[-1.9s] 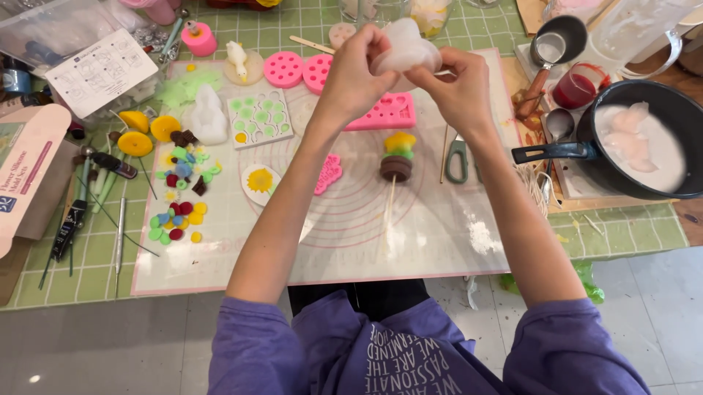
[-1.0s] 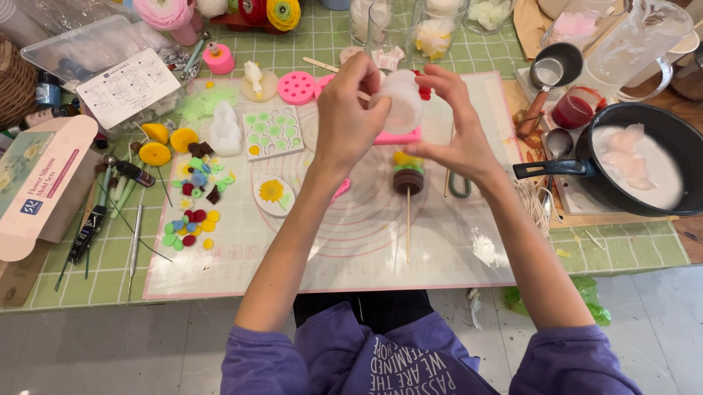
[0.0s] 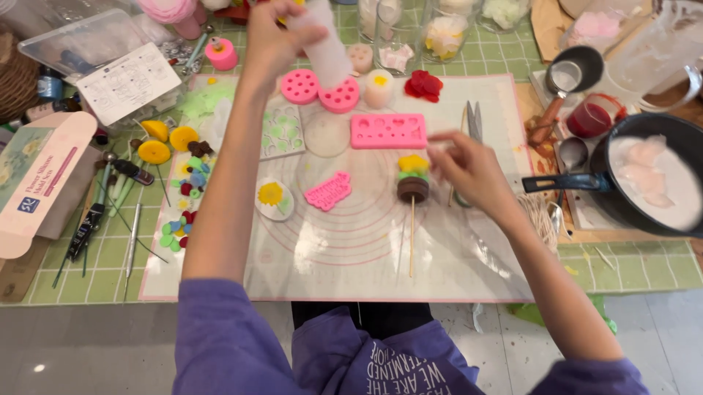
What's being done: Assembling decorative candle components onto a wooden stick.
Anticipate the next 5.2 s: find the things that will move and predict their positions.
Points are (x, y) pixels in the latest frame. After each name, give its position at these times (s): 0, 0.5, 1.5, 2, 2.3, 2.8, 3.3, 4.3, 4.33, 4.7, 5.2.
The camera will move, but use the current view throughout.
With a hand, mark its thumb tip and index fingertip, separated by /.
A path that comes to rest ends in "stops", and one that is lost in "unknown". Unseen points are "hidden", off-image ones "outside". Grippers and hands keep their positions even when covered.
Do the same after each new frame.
translucent white silicone mold: (322, 42) (296, 26) (248, 27) stops
yellow flower candle with brown pot on wooden stick: (413, 179) (413, 179) (367, 97) (359, 109) (363, 103) (367, 109) (385, 123) (387, 133) (387, 133) (387, 137) (412, 115)
left hand: (323, 30)/(308, 18) (300, 19)/(286, 4) (331, 83)/(353, 57) (307, 91)/(337, 50) (314, 91)/(333, 61) (324, 94)/(343, 78) (350, 104)/(360, 81) (352, 120)/(355, 90) (352, 120)/(355, 89) (350, 119)/(354, 88) (377, 143)/(370, 99)
right hand: (433, 153)/(429, 136) (417, 201)/(441, 152) (392, 149)/(408, 118) (377, 160)/(361, 168) (371, 155)/(359, 157) (361, 156)/(354, 154) (377, 147)/(388, 111) (380, 157)/(373, 129) (378, 158)/(374, 128) (365, 167)/(375, 129) (377, 153)/(397, 115)

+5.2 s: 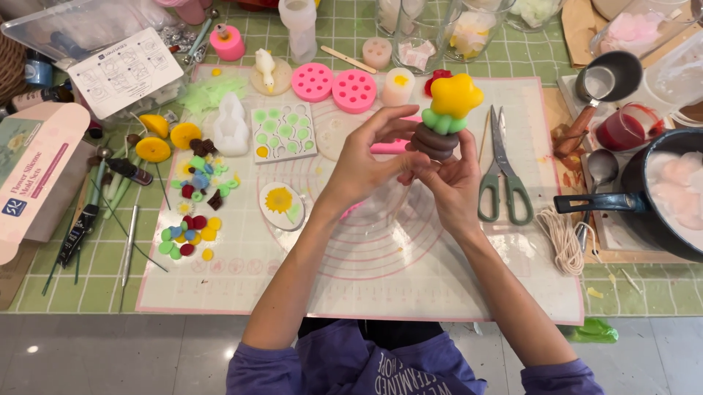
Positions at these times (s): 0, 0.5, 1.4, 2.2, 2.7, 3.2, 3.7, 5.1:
yellow flower candle with brown pot on wooden stick: (445, 118) (461, 119) (440, 138) (435, 150) (442, 141) (439, 123) (436, 122) (419, 145)
left hand: (425, 158)/(417, 108) (411, 142)/(413, 137) (431, 170)/(437, 127) (414, 158)/(448, 118) (434, 173)/(442, 122) (419, 139)/(434, 123) (432, 155)/(435, 130) (425, 143)/(430, 125)
right hand: (418, 165)/(442, 124) (427, 159)/(450, 126) (421, 168)/(446, 135) (424, 170)/(446, 142) (429, 168)/(450, 136) (421, 167)/(420, 144) (420, 161)/(427, 137) (408, 190)/(407, 151)

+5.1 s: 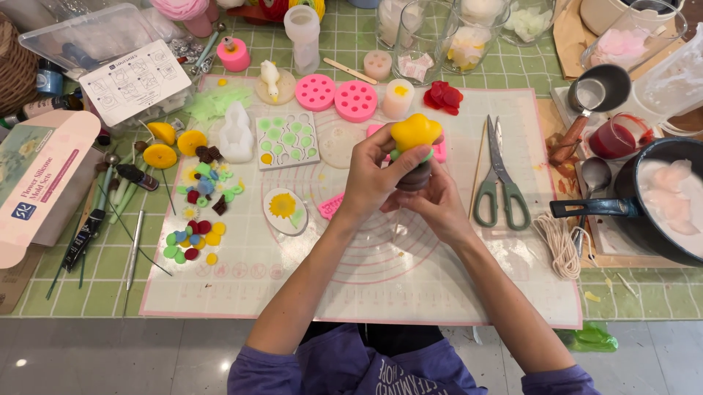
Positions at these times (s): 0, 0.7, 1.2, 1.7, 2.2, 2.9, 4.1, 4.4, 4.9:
yellow flower candle with brown pot on wooden stick: (415, 151) (418, 159) (420, 166) (416, 168) (410, 172) (399, 178) (421, 170) (421, 171) (412, 175)
left hand: (421, 149)/(425, 133) (430, 158)/(425, 123) (428, 157)/(433, 127) (419, 149)/(429, 129) (411, 149)/(414, 141) (414, 155)/(409, 143) (416, 157)/(424, 125) (419, 166)/(428, 127) (423, 167)/(415, 135)
right hand: (405, 195)/(404, 158) (420, 205)/(404, 174) (408, 211)/(405, 170) (405, 214)/(403, 173) (404, 218)/(402, 179) (396, 222)/(393, 185) (421, 213)/(411, 172) (411, 214)/(411, 174) (397, 216)/(407, 187)

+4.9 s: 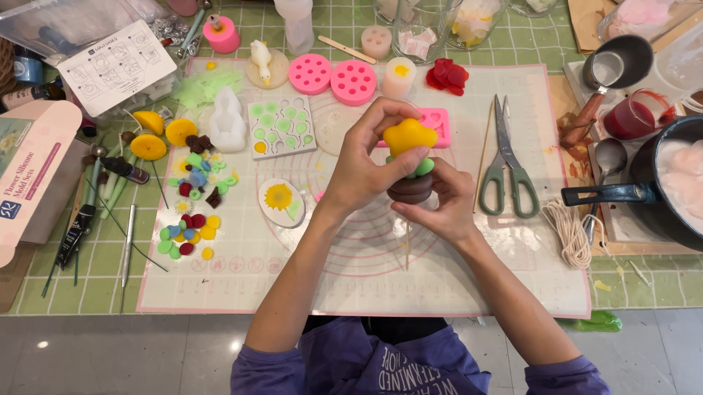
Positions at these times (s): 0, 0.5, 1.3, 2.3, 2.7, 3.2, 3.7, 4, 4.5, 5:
yellow flower candle with brown pot on wooden stick: (411, 161) (413, 159) (435, 158) (426, 167) (422, 162) (422, 164) (422, 163) (423, 163) (357, 119) (352, 122)
left hand: (422, 153)/(413, 118) (428, 168)/(419, 120) (433, 185)/(441, 125) (438, 176)/(441, 137) (436, 169)/(438, 136) (435, 170)/(434, 133) (434, 168)/(431, 133) (435, 170)/(432, 133) (341, 97)/(376, 100) (335, 99)/(362, 95)
right hand: (396, 205)/(407, 174) (395, 205)/(407, 170) (417, 200)/(416, 157) (426, 182)/(415, 153) (426, 174)/(410, 155) (428, 175)/(411, 160) (427, 172)/(410, 160) (427, 172)/(410, 158) (383, 183)/(370, 190) (386, 179)/(367, 188)

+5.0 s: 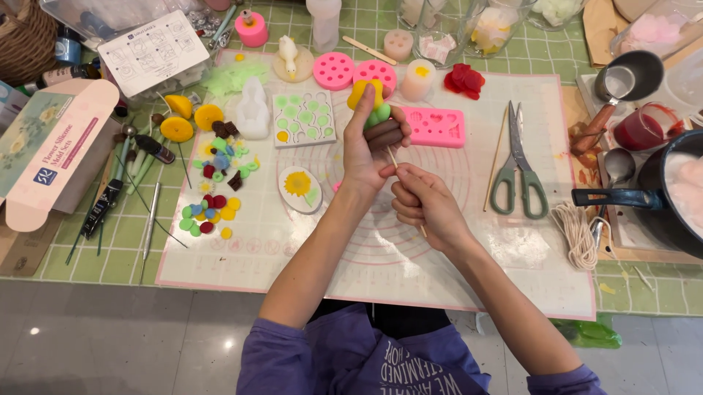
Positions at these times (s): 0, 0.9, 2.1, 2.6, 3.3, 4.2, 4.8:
yellow flower candle with brown pot on wooden stick: (376, 113) (372, 115) (414, 123) (507, 74) (520, 101) (519, 109) (511, 109)
left hand: (362, 90)/(387, 89) (366, 90)/(379, 93) (416, 111)/(425, 136) (458, 140)/(448, 138) (460, 146)/(448, 149) (468, 154)/(468, 170) (472, 159)/(473, 176)
right hand: (405, 169)/(386, 178) (397, 176)/(384, 172) (416, 163)/(403, 166) (475, 112)/(460, 107) (511, 89)/(492, 86) (491, 111)/(500, 99) (485, 110)/(493, 99)

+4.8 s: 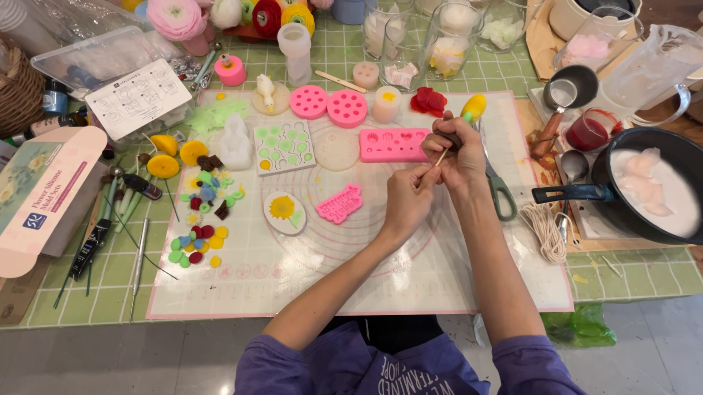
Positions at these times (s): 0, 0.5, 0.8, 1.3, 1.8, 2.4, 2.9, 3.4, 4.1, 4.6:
yellow flower candle with brown pot on wooden stick: (465, 121) (472, 120) (473, 117) (473, 120) (470, 121) (470, 122) (465, 117) (445, 116) (442, 122) (441, 121)
left hand: (437, 168)/(441, 184) (436, 168)/(437, 177) (436, 166)/(436, 176) (439, 169)/(439, 176) (438, 170)/(438, 179) (436, 169)/(435, 179) (435, 169)/(436, 181) (423, 150)/(421, 156) (424, 154)/(425, 157) (423, 155)/(424, 160)
right hand: (444, 124)/(449, 114) (447, 124)/(454, 113) (449, 121)/(455, 110) (449, 124)/(456, 115) (447, 125)/(455, 117) (447, 124)/(455, 118) (443, 123)/(449, 115) (421, 121)/(427, 113) (426, 124)/(425, 130) (423, 123)/(424, 130)

